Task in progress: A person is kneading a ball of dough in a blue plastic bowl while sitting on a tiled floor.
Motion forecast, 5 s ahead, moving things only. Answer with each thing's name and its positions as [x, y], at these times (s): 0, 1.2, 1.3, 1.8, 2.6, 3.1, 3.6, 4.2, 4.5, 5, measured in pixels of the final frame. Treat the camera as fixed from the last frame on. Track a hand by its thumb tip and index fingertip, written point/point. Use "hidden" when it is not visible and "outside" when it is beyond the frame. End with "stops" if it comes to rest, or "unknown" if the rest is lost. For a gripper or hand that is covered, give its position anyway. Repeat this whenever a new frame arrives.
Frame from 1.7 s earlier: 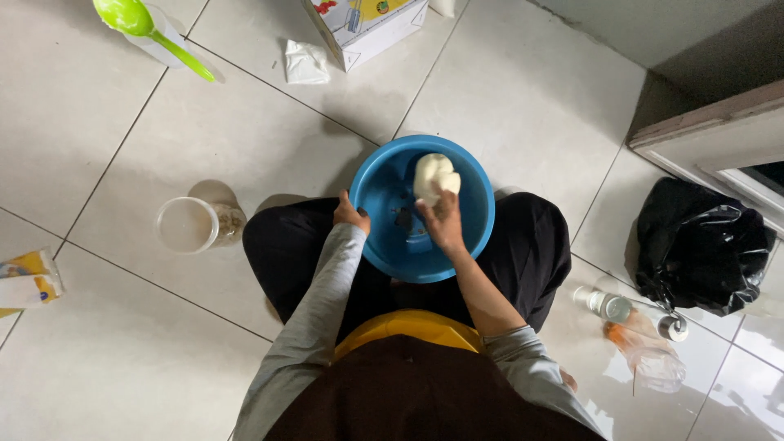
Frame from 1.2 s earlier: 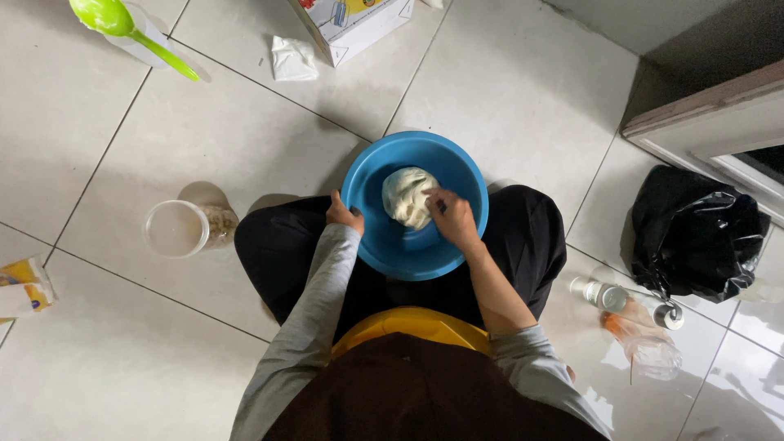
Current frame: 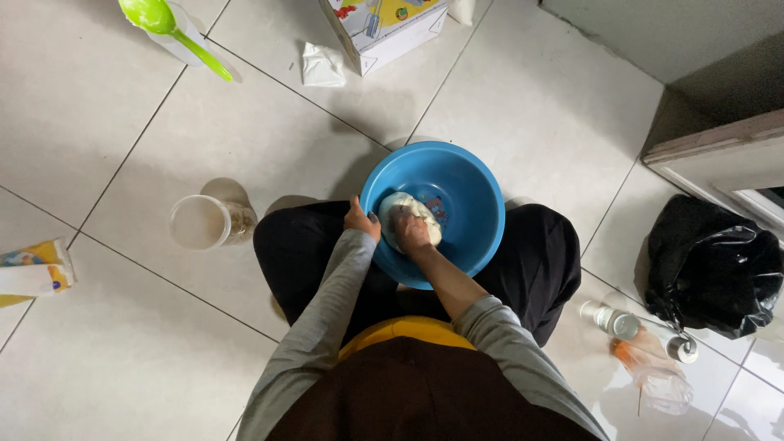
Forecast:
ball of dough: [407, 222] [409, 231] [411, 233] [434, 235] [430, 218] [421, 215] [405, 238] [406, 242] [416, 242] [449, 199]
right hand: [391, 218]/[396, 213] [400, 235]/[412, 206] [405, 239]/[416, 214] [457, 229]/[450, 224] [419, 260]/[413, 247] [431, 186]/[438, 201] [402, 237]/[410, 230] [398, 240]/[414, 226] [414, 234]/[421, 226] [427, 218]/[441, 196]

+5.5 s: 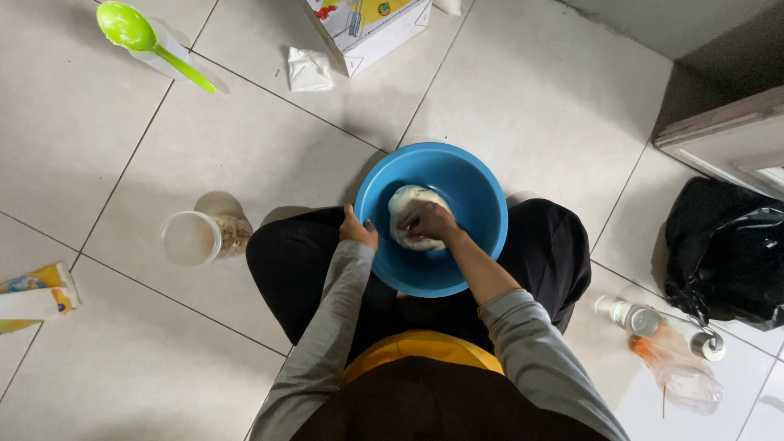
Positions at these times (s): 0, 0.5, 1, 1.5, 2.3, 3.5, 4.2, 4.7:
ball of dough: [418, 217] [420, 208] [419, 206] [412, 213] [422, 240] [416, 230] [407, 237] [401, 241]
right hand: [400, 236]/[398, 227] [394, 206]/[412, 211] [408, 249]/[402, 233] [397, 174]/[417, 190] [418, 254]/[425, 249] [429, 202]/[436, 209] [405, 217]/[411, 205] [386, 259]/[392, 228]

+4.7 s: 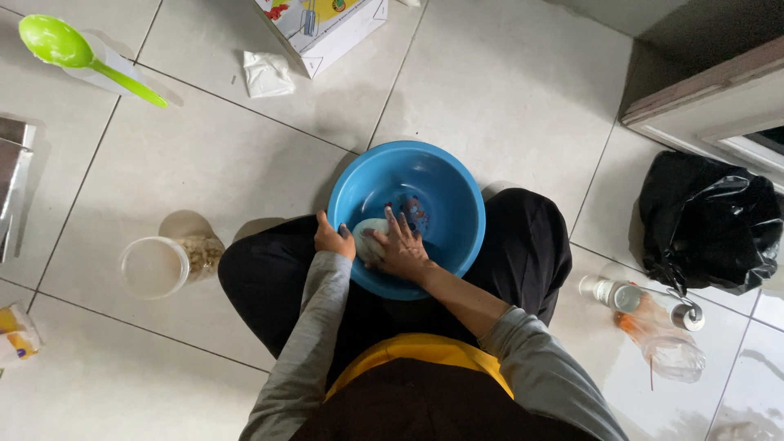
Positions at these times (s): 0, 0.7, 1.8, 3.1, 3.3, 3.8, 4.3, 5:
ball of dough: [380, 243] [399, 234] [419, 214] [399, 228] [399, 230] [413, 245] [420, 225] [411, 215]
blue plastic bowl: [407, 220] [407, 219] [424, 217] [420, 224] [420, 224] [419, 220] [422, 220] [421, 210]
left hand: [342, 226]/[323, 212] [343, 224]/[325, 209] [361, 197]/[349, 181] [374, 180]/[351, 175] [369, 185]/[350, 173] [367, 183]/[351, 170] [367, 183]/[350, 173] [362, 183]/[344, 173]
right hand: [367, 263]/[370, 230] [409, 207]/[409, 212] [436, 193]/[438, 188] [387, 208]/[392, 192] [386, 210]/[399, 200] [432, 248]/[438, 240] [426, 242]/[453, 249] [423, 216]/[427, 224]

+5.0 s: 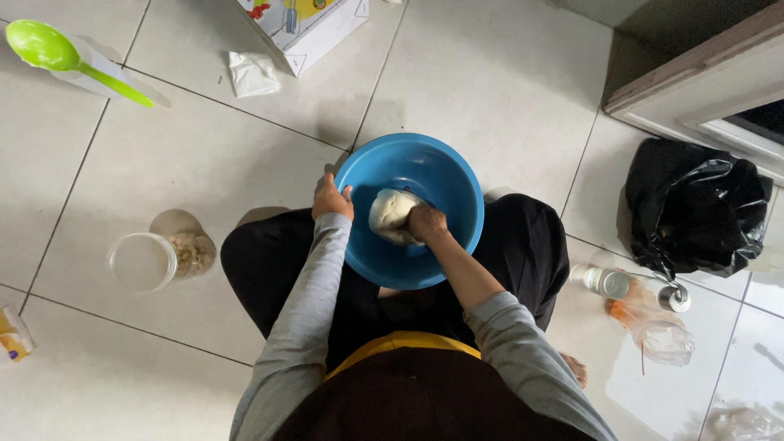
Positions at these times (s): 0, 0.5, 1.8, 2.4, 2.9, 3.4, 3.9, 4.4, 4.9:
ball of dough: [398, 217] [400, 223] [395, 230] [393, 251] [425, 231] [400, 228] [396, 225] [392, 227] [385, 229]
right hand: [409, 218]/[414, 225] [424, 184]/[426, 200] [366, 200]/[384, 191] [378, 263]/[389, 234] [448, 223]/[444, 216] [381, 249]/[385, 245] [362, 239]/[369, 232] [390, 266]/[381, 257] [373, 194]/[381, 194]

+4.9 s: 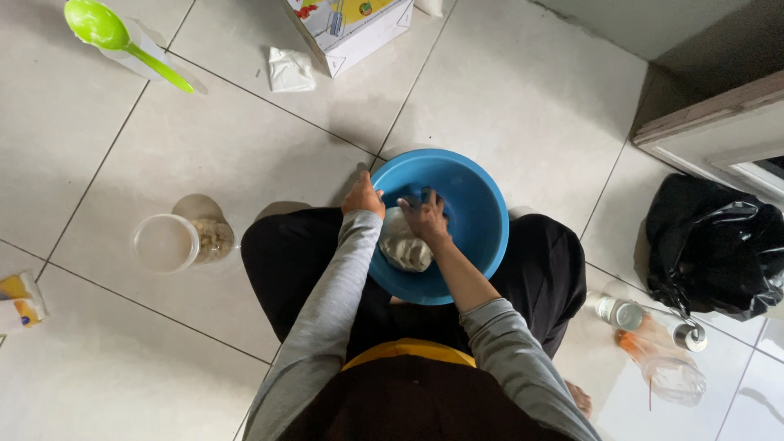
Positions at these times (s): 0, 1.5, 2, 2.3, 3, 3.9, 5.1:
ball of dough: [407, 238] [422, 219] [421, 222] [421, 219] [406, 254] [405, 231] [414, 254]
right hand: [398, 202]/[406, 202] [405, 224]/[400, 223] [425, 257]/[411, 239] [448, 191]/[448, 186] [399, 275]/[403, 263] [395, 206]/[401, 200] [380, 243]/[397, 249]

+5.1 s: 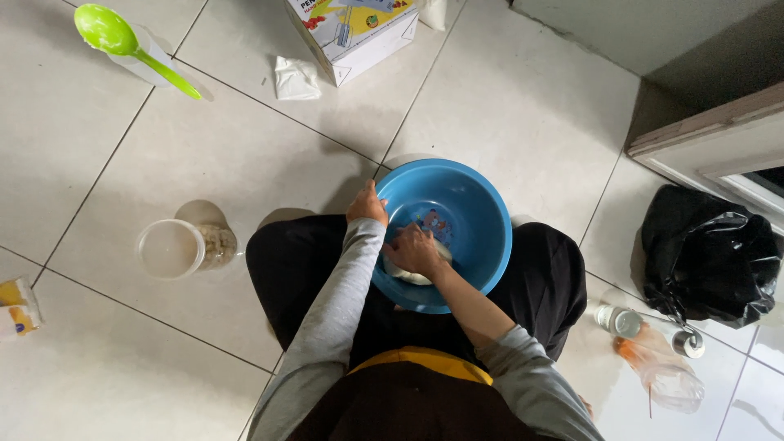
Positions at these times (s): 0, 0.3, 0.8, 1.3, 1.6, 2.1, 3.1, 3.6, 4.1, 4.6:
ball of dough: [416, 260] [426, 259] [436, 241] [421, 252] [425, 266] [449, 236] [446, 268] [438, 229] [419, 243] [433, 269]
right hand: [383, 248]/[400, 255] [426, 273]/[440, 254] [440, 214]/[439, 205] [381, 261]/[390, 241] [405, 284]/[418, 275] [453, 215]/[463, 202] [441, 285]/[448, 259] [438, 197]/[446, 197] [384, 241]/[388, 218] [426, 291]/[441, 267]

